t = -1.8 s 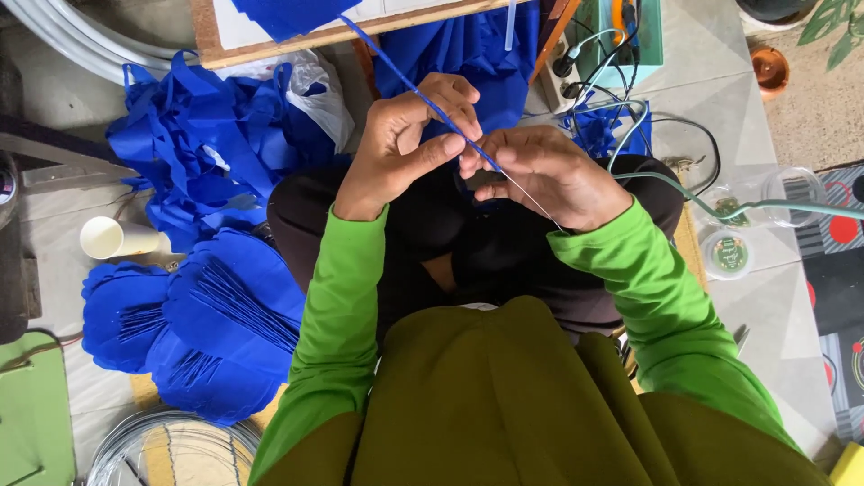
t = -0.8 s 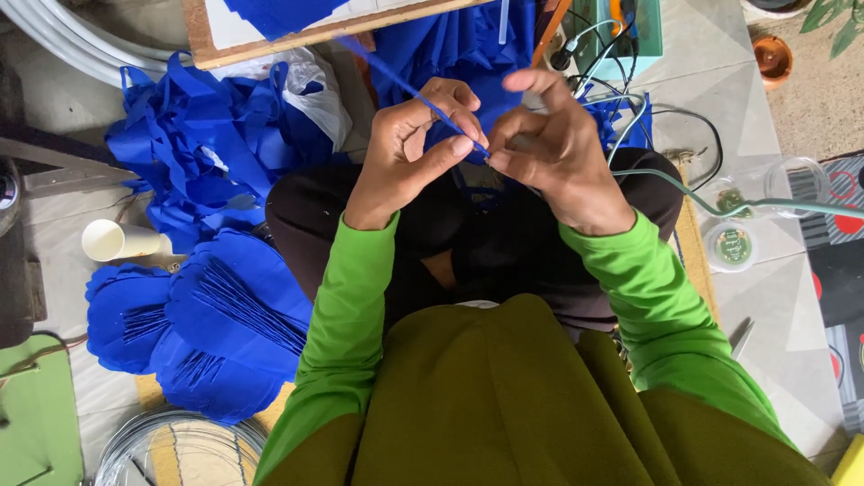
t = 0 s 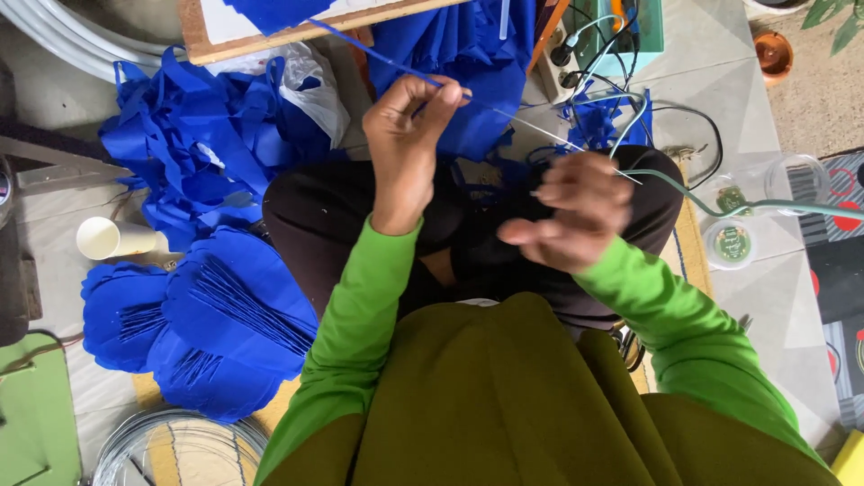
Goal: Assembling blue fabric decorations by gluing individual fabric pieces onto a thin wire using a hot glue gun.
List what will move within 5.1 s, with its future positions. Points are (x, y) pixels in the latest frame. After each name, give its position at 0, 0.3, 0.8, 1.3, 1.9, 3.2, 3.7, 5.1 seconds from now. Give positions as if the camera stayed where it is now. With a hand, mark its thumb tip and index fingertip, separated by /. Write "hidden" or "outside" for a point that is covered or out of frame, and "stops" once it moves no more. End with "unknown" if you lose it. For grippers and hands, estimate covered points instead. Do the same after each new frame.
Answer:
thin wire partly wrapped in blue fabric: (473, 101) (459, 117) (464, 116) (456, 112) (461, 109) (443, 103) (458, 116) (467, 104)
left hand: (459, 93)/(452, 108) (472, 125)/(469, 121) (472, 130)/(474, 114) (439, 86)/(432, 98) (409, 80)/(420, 67) (411, 74)/(414, 79) (446, 90)/(446, 95) (473, 103)/(465, 109)
right hand: (506, 226)/(539, 224) (532, 130)/(508, 120) (503, 147)/(493, 145) (490, 140)/(493, 142) (496, 130)/(503, 128) (583, 123)/(617, 99) (545, 131)/(523, 144) (473, 129)/(478, 137)

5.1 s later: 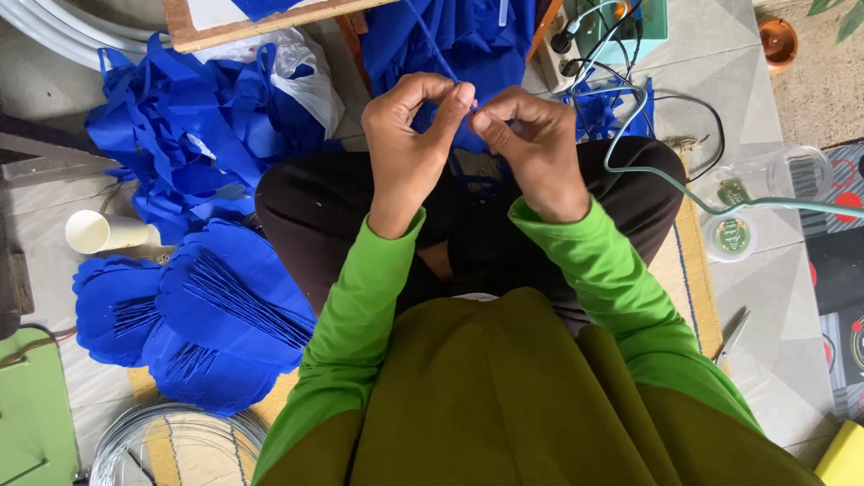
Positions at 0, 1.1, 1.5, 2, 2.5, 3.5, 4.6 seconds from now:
left hand: (472, 94)/(463, 100) (463, 101)/(458, 90) (482, 96)/(472, 92) (480, 117)/(468, 128) (461, 104)/(469, 102) (469, 107)/(469, 109) (468, 113)/(463, 113)
right hand: (472, 121)/(477, 129) (495, 145)/(493, 136) (491, 118)/(493, 113) (489, 135)/(484, 142) (491, 122)/(478, 128) (486, 128)/(479, 134) (483, 120)/(475, 128)

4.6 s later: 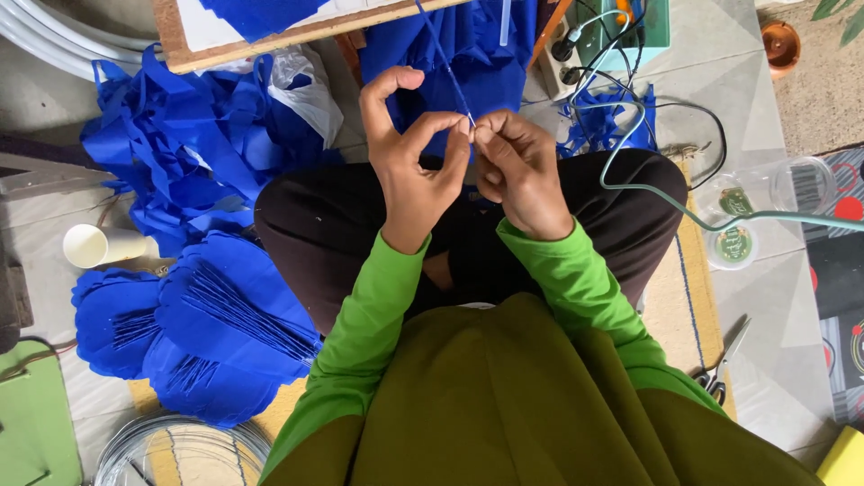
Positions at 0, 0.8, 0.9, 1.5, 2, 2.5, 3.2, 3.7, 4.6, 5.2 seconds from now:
thin wire partly wrapped in blue fabric: (466, 111) (502, 93) (483, 105) (366, 130) (327, 147) (339, 132) (387, 128) (408, 122) (384, 138) (374, 128)
narrow blue fabric strip: hidden hidden hidden hidden hidden hidden (506, 131) (437, 167) hidden hidden
left hand: (468, 125)/(463, 126) (448, 157)/(453, 125) (452, 135)/(465, 117) (351, 115)/(343, 97) (331, 148)/(332, 138) (342, 142)/(334, 112) (386, 151)/(388, 128) (410, 144)/(409, 120) (385, 151)/(382, 130) (376, 145)/(373, 123)
right hand: (483, 132)/(475, 139) (508, 113)/(494, 120) (494, 121)/(479, 129) (525, 117)/(525, 116) (460, 170)/(466, 162) (472, 184)/(473, 178) (510, 106)/(505, 97) (429, 145)/(431, 144) (479, 182)/(481, 176) (505, 155)/(504, 150)

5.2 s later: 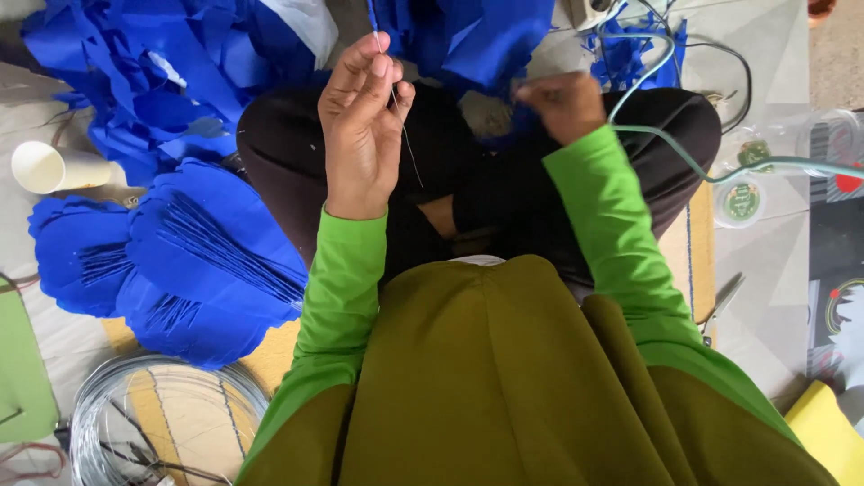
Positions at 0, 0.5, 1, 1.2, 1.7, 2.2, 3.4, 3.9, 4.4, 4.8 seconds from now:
thin wire partly wrapped in blue fabric: (382, 49) (401, 33) (430, 22) (445, 22) (449, 27) (443, 31) outside outside outside outside
narrow blue fabric strip: hidden (591, 25) (581, 28) (491, 4) (471, 12) outside (469, 24) (492, 55) (472, 44) (471, 30)
left hand: (384, 71)/(380, 41) (405, 57)/(402, 21) (427, 31)/outside (439, 23)/outside outside (439, 2)/outside (443, 16)/(452, 15) (444, 26)/(453, 27) (422, 22)/outside outside
right hand: (521, 97)/(520, 90) outside outside/(559, 2) (479, 14)/(484, 8) outside outside (478, 27)/(484, 5) outside outside outside

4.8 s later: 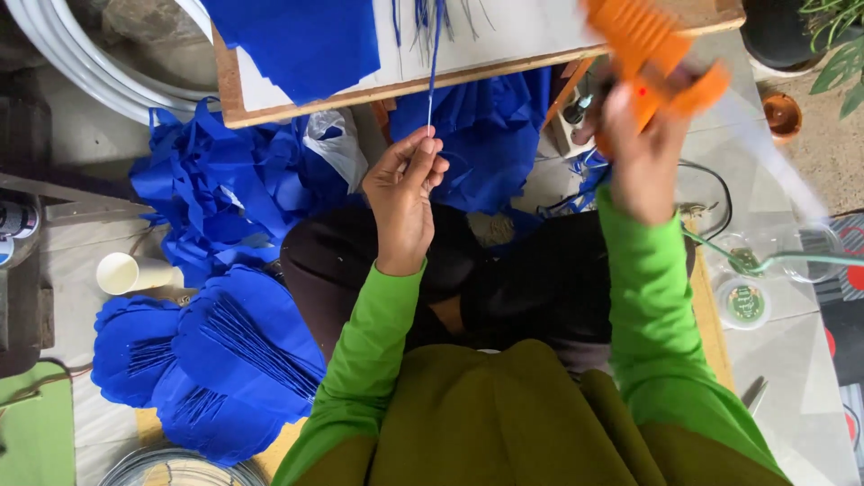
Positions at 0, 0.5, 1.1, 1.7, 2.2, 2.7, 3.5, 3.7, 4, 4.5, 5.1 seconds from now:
thin wire partly wrapped in blue fabric: (431, 115) (445, 115) (450, 116) (452, 118) (450, 116) (452, 118) (445, 125) (439, 125) (432, 128) (421, 134) (440, 131)
orange hot glue gun: (648, 57) (547, 150) (549, 150) (549, 151) (545, 159) (550, 158) (592, 111) (562, 102) (574, 53) hidden hidden
left hand: (431, 143)/(427, 127) (445, 147)/(439, 132) (450, 149)/(444, 134) (452, 151)/(445, 135) (449, 149)/(442, 134) (451, 150)/(445, 137) (443, 155)/(442, 142) (437, 155)/(439, 142) (428, 159)/(433, 147) (420, 166)/(421, 150) (436, 164)/(437, 149)
right hand: (609, 100)/(623, 67) (515, 172)/(524, 185) (519, 177)/(534, 187) (519, 178)/(536, 177) (516, 189)/(537, 179) (518, 188)/(540, 175) (557, 150)/(557, 132) (543, 145)/(540, 129) (574, 59)/(599, 38) outside (460, 162)/(451, 187)

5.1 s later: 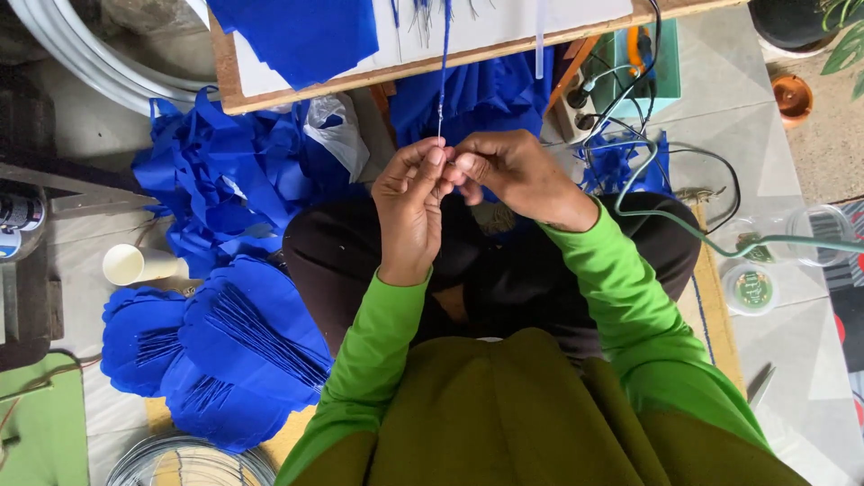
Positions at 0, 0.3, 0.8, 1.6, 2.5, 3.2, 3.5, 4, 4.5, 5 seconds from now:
thin wire partly wrapped in blue fabric: (440, 121) (431, 122) (450, 132) (465, 139) (463, 141) (461, 134) (461, 144) stops
narrow blue fabric strip: (456, 159) (463, 152) (477, 114) (480, 138) (480, 139) (494, 142) (497, 140) (500, 135) stops
left hand: (436, 155)/(437, 140) (429, 153)/(431, 144) (447, 160)/(446, 151) (465, 168)/(456, 133) (463, 167)/(457, 133) (443, 153)/(459, 130) (443, 155)/(450, 134) (467, 160)/(451, 137) (468, 165)/(467, 160) (460, 166)/(462, 158)
right hand: (460, 153)/(452, 178) (474, 158)/(471, 156) (492, 129)/(487, 117) (497, 128)/(490, 133) (493, 140)/(481, 127) (470, 137)/(470, 128) (476, 131)/(474, 129) (481, 131)/(479, 130) (483, 132)/(482, 133) (482, 133)/(474, 125)

